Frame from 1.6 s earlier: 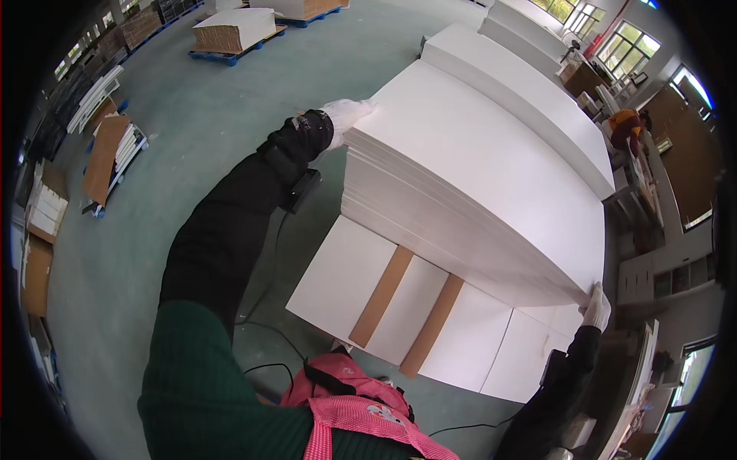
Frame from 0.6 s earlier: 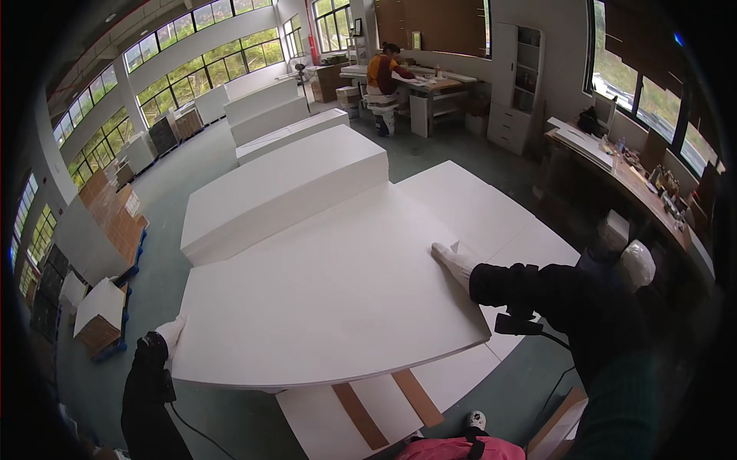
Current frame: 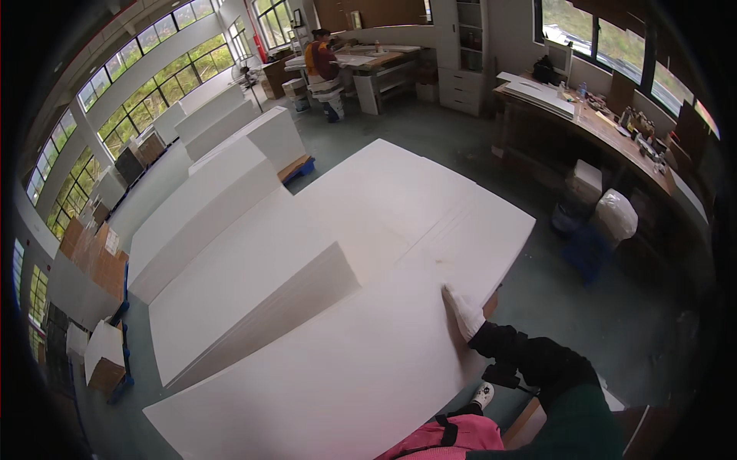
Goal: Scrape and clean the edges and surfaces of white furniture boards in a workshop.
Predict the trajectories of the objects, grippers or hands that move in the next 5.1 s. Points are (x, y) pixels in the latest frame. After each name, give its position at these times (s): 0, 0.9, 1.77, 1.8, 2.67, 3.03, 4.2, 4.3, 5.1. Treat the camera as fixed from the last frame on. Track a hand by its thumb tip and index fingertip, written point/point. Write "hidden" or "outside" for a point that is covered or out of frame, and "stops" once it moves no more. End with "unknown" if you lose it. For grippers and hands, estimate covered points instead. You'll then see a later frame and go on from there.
bunch of white boards: (328, 385) (613, 245) (668, 243) (670, 242) (682, 210) (686, 197) (687, 192) stops
left hand: (178, 435)/(197, 428) (551, 175)/(544, 187) (645, 180)/(640, 185) (647, 179)/(641, 185) (667, 161)/(661, 169) (659, 164)/(652, 170) (658, 170)/(653, 177) (661, 172)/(654, 178) (655, 218)/(657, 224)
right hand: (448, 291)/(440, 286) (662, 317)/(651, 313) (694, 305)/(685, 307) (696, 302)/(687, 305) (707, 250)/(702, 253) (705, 217)/(703, 223) (713, 198)/(713, 201) (711, 198)/(710, 201) (689, 192)/(688, 197)

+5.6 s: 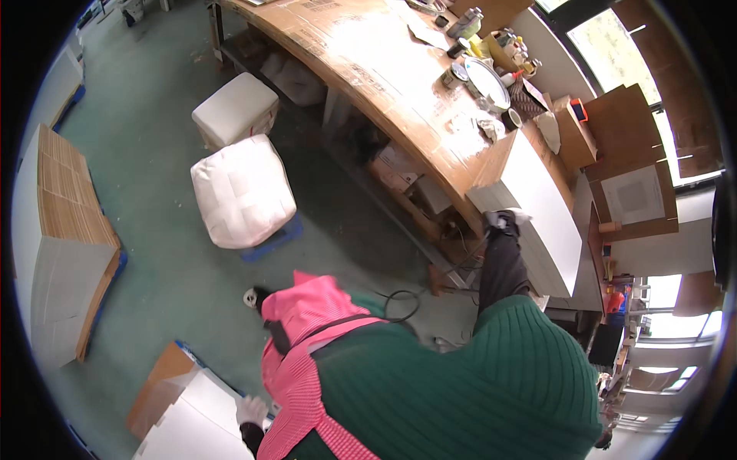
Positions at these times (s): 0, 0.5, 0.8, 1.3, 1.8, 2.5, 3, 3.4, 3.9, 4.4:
left hand: (237, 395)/(249, 390) (207, 384)/(220, 385) (262, 367)/(269, 370) (249, 371)/(251, 371) (179, 349)/(197, 361) (111, 383)/(120, 385) (104, 403)/(108, 404) unknown
right hand: (498, 191)/(507, 208) (505, 181)/(498, 193) (510, 178)/(505, 190) (484, 184)/(489, 192) (183, 98)/(188, 112) (45, 288)/(53, 294) unknown

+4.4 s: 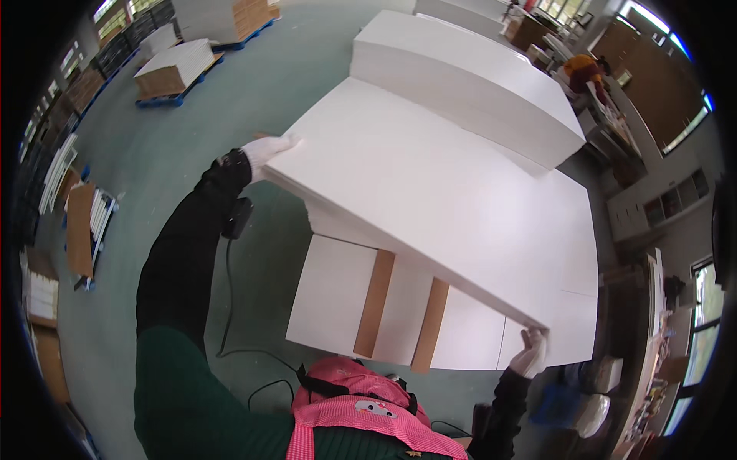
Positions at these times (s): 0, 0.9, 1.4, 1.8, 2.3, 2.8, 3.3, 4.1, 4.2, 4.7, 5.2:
bunch of white boards: (420, 207) (452, 271) (500, 384) (558, 442) outside outside outside hidden hidden hidden hidden
left hand: (296, 136)/(305, 146) (258, 175)/(278, 198) (350, 220)/(348, 223) (578, 332)/(554, 319) (626, 385)/(615, 380) (625, 432)/(619, 426) (626, 445)/(618, 443) (639, 432)/(632, 434) (638, 433)/(632, 434) (634, 438)/(627, 438) (635, 438)/(628, 439)
right hand: (540, 333)/(544, 321) (550, 292)/(529, 298) (529, 395)/(516, 386) outside/(531, 452) outside outside outside unknown

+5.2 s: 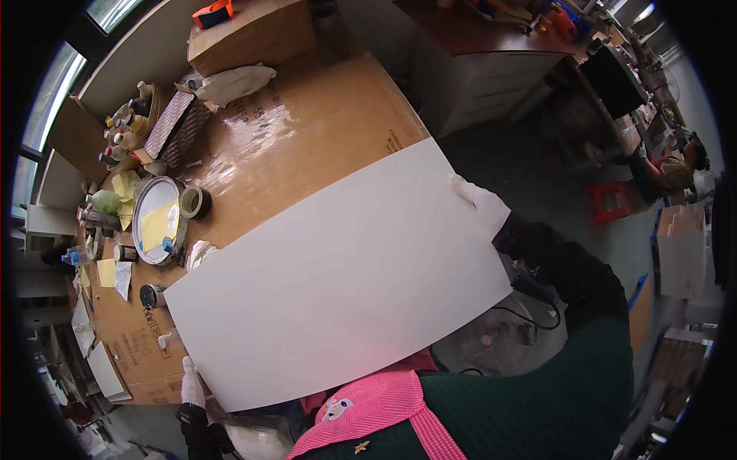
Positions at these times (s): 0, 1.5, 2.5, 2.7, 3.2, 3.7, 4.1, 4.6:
bunch of white boards: (340, 282) (365, 282) (291, 418) stops
left hand: (184, 358)/(206, 358) (187, 342)/(209, 333) outside outside outside outside outside outside
right hand: (457, 179)/(438, 189) (493, 224)/(465, 221) outside outside outside outside outside outside

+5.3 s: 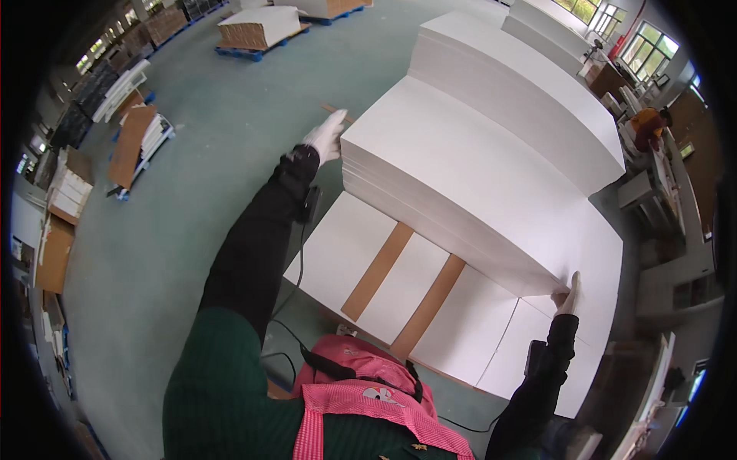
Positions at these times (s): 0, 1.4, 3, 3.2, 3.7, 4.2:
bunch of white boards: (472, 178) (454, 193) outside outside outside hidden
left hand: (340, 109)/(347, 129) (359, 102)/(362, 125) (567, 362)/(562, 353) (606, 413)/(596, 409) outside unknown
right hand: (579, 272)/(566, 282) (535, 285)/(516, 287) outside outside outside unknown

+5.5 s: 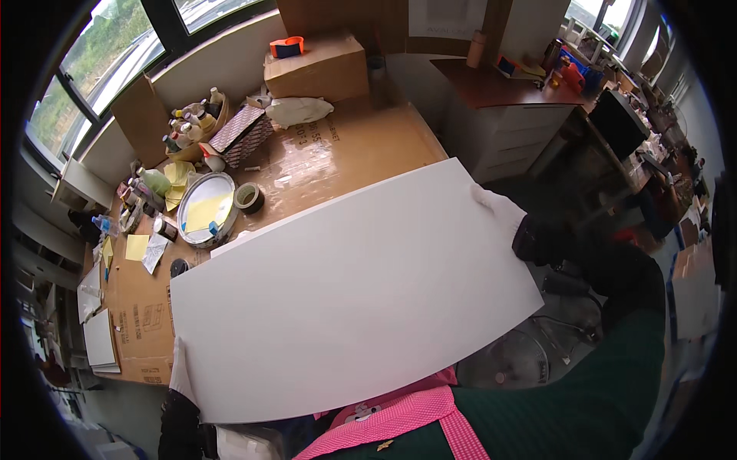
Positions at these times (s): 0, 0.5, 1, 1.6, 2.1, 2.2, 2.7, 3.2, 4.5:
bunch of white boards: (351, 297) (368, 265) (371, 272) (330, 282) (333, 265) stops
scraper blade with black handle: hidden hidden hidden hidden (217, 247) (217, 247) (217, 247) (224, 247) (187, 358)
left hand: (177, 337)/(197, 334) (195, 321)/(198, 333) (200, 323)/(211, 329) (215, 319)/(231, 339) (235, 362)/(252, 370) (235, 349)/(248, 352) (267, 275)/(263, 275) (261, 239)/(259, 242) (243, 366)/(255, 357)
right hand: (475, 188)/(456, 200) (474, 167)/(456, 182) (495, 170)/(505, 179) (533, 328)/(509, 302) (281, 408)/(303, 382) (256, 395)/(280, 363) (237, 346)/(246, 328) (236, 347)/(242, 334) (227, 364)/(231, 334)

